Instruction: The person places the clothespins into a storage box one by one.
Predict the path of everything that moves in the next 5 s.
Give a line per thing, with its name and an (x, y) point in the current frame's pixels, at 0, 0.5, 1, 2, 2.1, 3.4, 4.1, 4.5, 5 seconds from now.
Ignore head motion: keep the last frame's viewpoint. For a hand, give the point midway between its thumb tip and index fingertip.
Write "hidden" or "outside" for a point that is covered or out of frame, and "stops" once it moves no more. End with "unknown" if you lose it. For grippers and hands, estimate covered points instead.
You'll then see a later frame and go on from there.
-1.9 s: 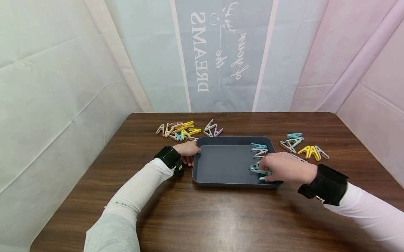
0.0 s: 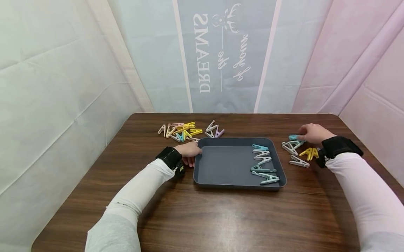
bright blue clothespin: (296, 138) (297, 138) (296, 134) (253, 142) (250, 146) (252, 158) stops
right hand: (304, 136) (307, 138) (306, 136) (263, 145) (260, 149) (262, 160) (273, 136) (290, 137) (300, 146)

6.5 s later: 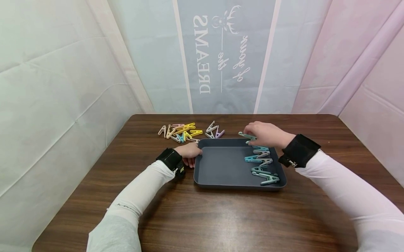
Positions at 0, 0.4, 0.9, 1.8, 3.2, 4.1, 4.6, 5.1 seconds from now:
sage green clothespin: (247, 137) (242, 145) (242, 148) stops
pale gray-green clothespin: (289, 149) (289, 149) (289, 149) (289, 149) (289, 142) (261, 153) (246, 159) (247, 160)
right hand: (252, 141) (247, 150) (247, 153) (268, 130) (284, 138) (250, 158) (250, 165) (250, 165)

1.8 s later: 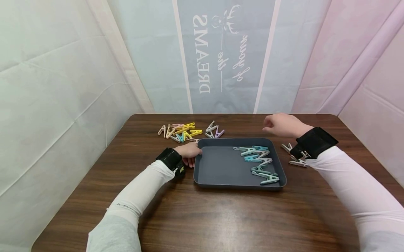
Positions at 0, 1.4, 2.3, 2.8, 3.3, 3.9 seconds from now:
pale gray-green clothespin: (287, 148) (289, 142) (261, 153) (246, 159) (246, 160) (253, 163)
right hand: (268, 130) (284, 138) (249, 158) (249, 165) (250, 165) (259, 148)

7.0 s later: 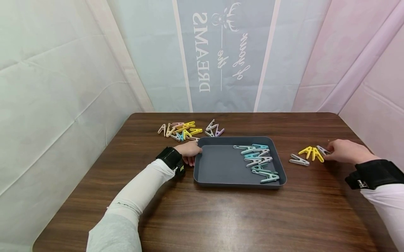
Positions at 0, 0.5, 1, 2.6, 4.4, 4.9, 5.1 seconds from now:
light gray clothespin: hidden (324, 140) (280, 143) (258, 181) stops
yellow clothespin: (317, 154) (317, 154) hidden hidden (317, 146) (289, 134) (272, 138)

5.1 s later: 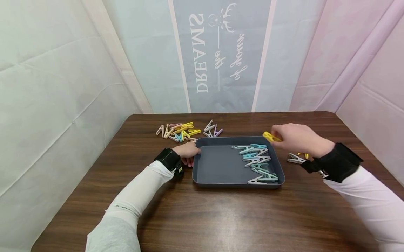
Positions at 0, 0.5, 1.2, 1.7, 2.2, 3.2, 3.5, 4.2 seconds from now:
yellow clothespin: (270, 137) (244, 163) (244, 172) stops
yellow clothespin: (304, 155) (304, 155) (304, 155) (304, 155) (304, 155) (303, 150) (302, 143) (246, 139)
right hand: (278, 143) (252, 167) (251, 175) (251, 168) (286, 142) (311, 156) (312, 148) (255, 144)

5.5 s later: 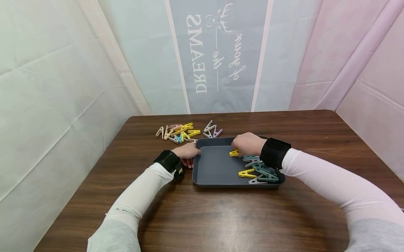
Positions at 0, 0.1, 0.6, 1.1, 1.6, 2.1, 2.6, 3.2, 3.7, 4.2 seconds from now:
gray clothespin: (297, 159) (297, 159) (297, 159) (297, 159) (297, 159) (297, 159) (296, 158) (273, 141) (239, 156) (236, 161)
right hand: (242, 156) (242, 156) (240, 148) (263, 132) (287, 139) (295, 155) (298, 160) (276, 145) (241, 160) (240, 167)

